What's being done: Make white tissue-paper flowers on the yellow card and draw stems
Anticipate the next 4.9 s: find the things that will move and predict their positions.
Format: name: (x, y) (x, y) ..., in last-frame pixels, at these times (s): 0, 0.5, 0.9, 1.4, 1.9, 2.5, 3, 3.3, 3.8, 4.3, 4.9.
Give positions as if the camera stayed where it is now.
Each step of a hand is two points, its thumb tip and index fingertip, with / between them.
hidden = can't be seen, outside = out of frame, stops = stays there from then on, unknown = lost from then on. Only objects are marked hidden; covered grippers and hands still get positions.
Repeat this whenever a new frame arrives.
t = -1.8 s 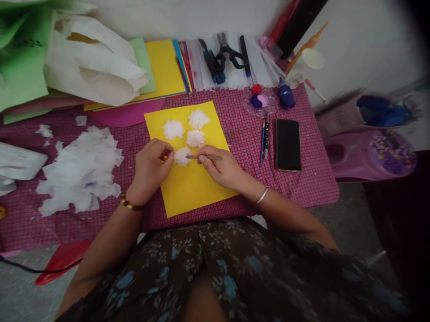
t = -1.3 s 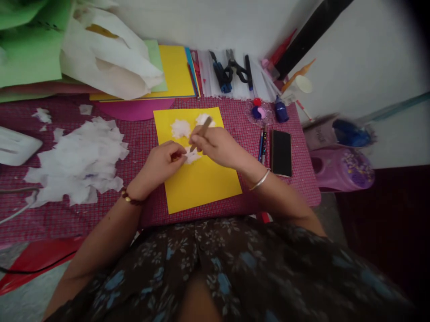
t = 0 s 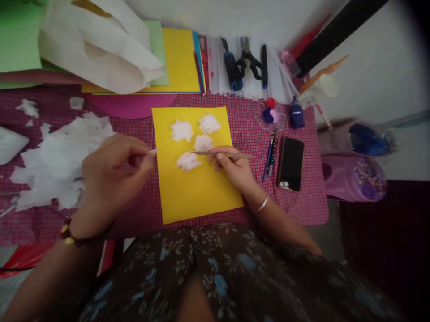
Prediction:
wooden stick tool with pointed tip: (222, 154) (221, 158) (225, 153) (221, 157) (223, 155) (221, 158) (221, 130) (220, 133) (214, 133) (212, 136) (244, 140)
small white tissue piece: (153, 153) (174, 141) (178, 148) (176, 144) (178, 146) (186, 154) (188, 144) (188, 152) hidden hidden hidden
left hand: (149, 152)/(146, 161) (170, 142)/(168, 148) (173, 148)/(172, 152) (170, 145)/(169, 147) (172, 145)/(172, 148) (183, 155)/(184, 159) (184, 146)/(186, 151) (184, 153)/(186, 158) (181, 151)/(185, 154) (181, 148)/(181, 154) (164, 138)/(172, 138)
right hand: (214, 152)/(208, 153) (213, 160)/(205, 162) (217, 154)/(209, 156) (215, 157)/(206, 161) (214, 156)/(205, 158) (215, 161)/(208, 161) (210, 127)/(203, 136) (209, 133)/(202, 146) (202, 133)/(198, 144) (201, 134)/(199, 145) (237, 135)/(228, 142)

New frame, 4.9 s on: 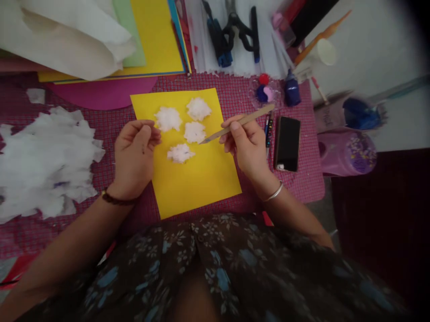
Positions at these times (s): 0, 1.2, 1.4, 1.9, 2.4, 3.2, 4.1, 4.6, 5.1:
wooden stick tool with pointed tip: (239, 123) (239, 163) (237, 164) (223, 157) (226, 152) (213, 167) (219, 148) (216, 152) (212, 156)
left hand: (150, 130)/(159, 128) (174, 141)/(169, 142) (160, 148)/(161, 144) (188, 154)/(187, 147) (182, 140)/(184, 140) (169, 122)/(168, 125) (175, 161)/(180, 161) (146, 160)/(151, 161) (162, 168)/(164, 172)
right hand: (231, 117)/(221, 128) (230, 163)/(224, 160) (229, 167)/(223, 161) (224, 156)/(219, 154) (224, 148)/(217, 151) (199, 169)/(200, 162) (219, 141)/(207, 144) (212, 151)/(203, 156) (205, 157)/(197, 160)

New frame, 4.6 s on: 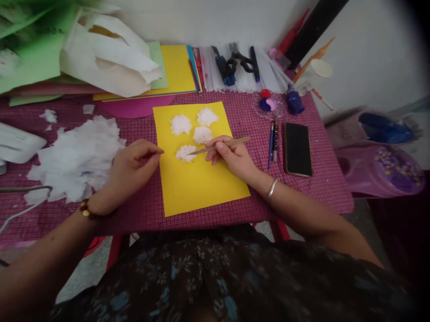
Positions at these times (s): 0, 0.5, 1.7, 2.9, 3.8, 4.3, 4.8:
wooden stick tool with pointed tip: (220, 146) (216, 149) (221, 148) (221, 155) (217, 154) (221, 150) (220, 148)
small white tissue piece: hidden hidden hidden (93, 184) (202, 161) (170, 137) (175, 147)
left hand: (158, 154)/(162, 156) (171, 164)/(173, 169) (109, 192)/(112, 183) (98, 178)/(97, 183) (202, 163)/(197, 161) (171, 137)/(165, 135) (175, 147)/(171, 147)
right hand: (215, 141)/(208, 152) (209, 147)/(203, 155) (213, 146)/(210, 151) (211, 154)/(206, 160) (196, 165)/(208, 159) (210, 149)/(206, 157) (208, 148)/(203, 152)

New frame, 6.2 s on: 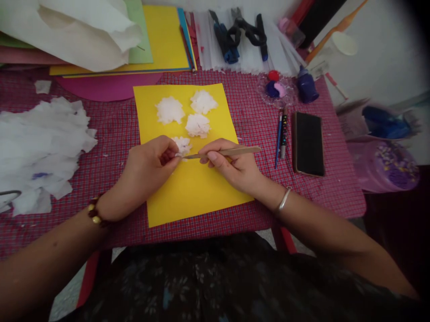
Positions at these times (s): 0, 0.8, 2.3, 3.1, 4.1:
wooden stick tool with pointed tip: (222, 153) (204, 183) (206, 185) (208, 184) (215, 157)
left hand: (177, 157)/(175, 157) (161, 133)/(167, 138) (159, 137)/(163, 142) (176, 151)/(175, 135) (169, 156)/(177, 153)
right hand: (206, 155)/(197, 159) (196, 180)/(188, 178) (196, 181)/(190, 178) (200, 181)/(187, 175) (207, 159)/(190, 154)

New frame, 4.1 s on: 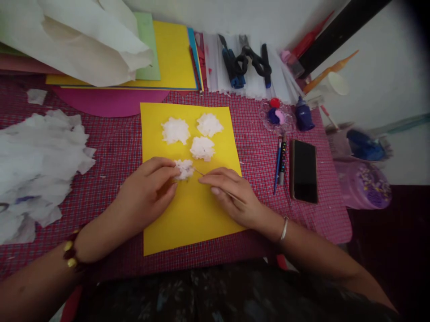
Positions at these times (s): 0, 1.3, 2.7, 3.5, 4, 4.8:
wooden stick tool with pointed tip: (220, 188) (221, 175) (232, 171) (259, 158) (225, 147) (205, 161)
left hand: (173, 181)/(180, 177) (171, 190)/(176, 192) (48, 221)/(66, 225) (175, 168)/(180, 171) (179, 173)/(180, 178) (148, 155)/(157, 159)
right hand: (213, 189)/(196, 184) (209, 177)/(196, 173) (217, 170)/(212, 168) (240, 154)/(226, 160) (202, 148)/(195, 159) (177, 167)/(182, 172)

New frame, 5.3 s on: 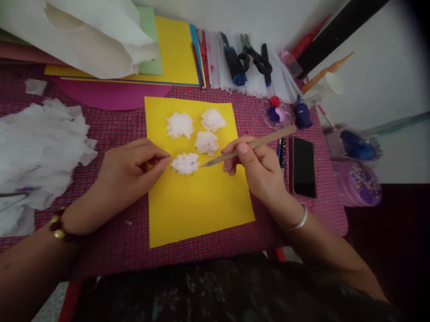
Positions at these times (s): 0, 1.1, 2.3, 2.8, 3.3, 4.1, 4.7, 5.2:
wooden stick tool with pointed tip: (249, 147) (232, 163) (217, 189) (256, 161) (228, 164) (231, 163) (231, 166) (245, 164)
small white tissue piece: hidden hidden (199, 209) (170, 163) (160, 144) (172, 153) (173, 148) (186, 160)
left hand: (164, 158)/(165, 166) (19, 207)/(30, 208) (193, 208)/(187, 210) (178, 166)/(168, 165) (160, 145)/(155, 147) (165, 153)/(161, 156) (166, 149)/(164, 154) (181, 167)/(188, 174)
right hand: (235, 140)/(223, 154) (216, 163)/(213, 169) (191, 209)/(204, 196) (230, 163)/(219, 163) (210, 171)/(200, 169) (213, 168)/(202, 170) (211, 172)/(199, 173) (221, 169)/(207, 171)

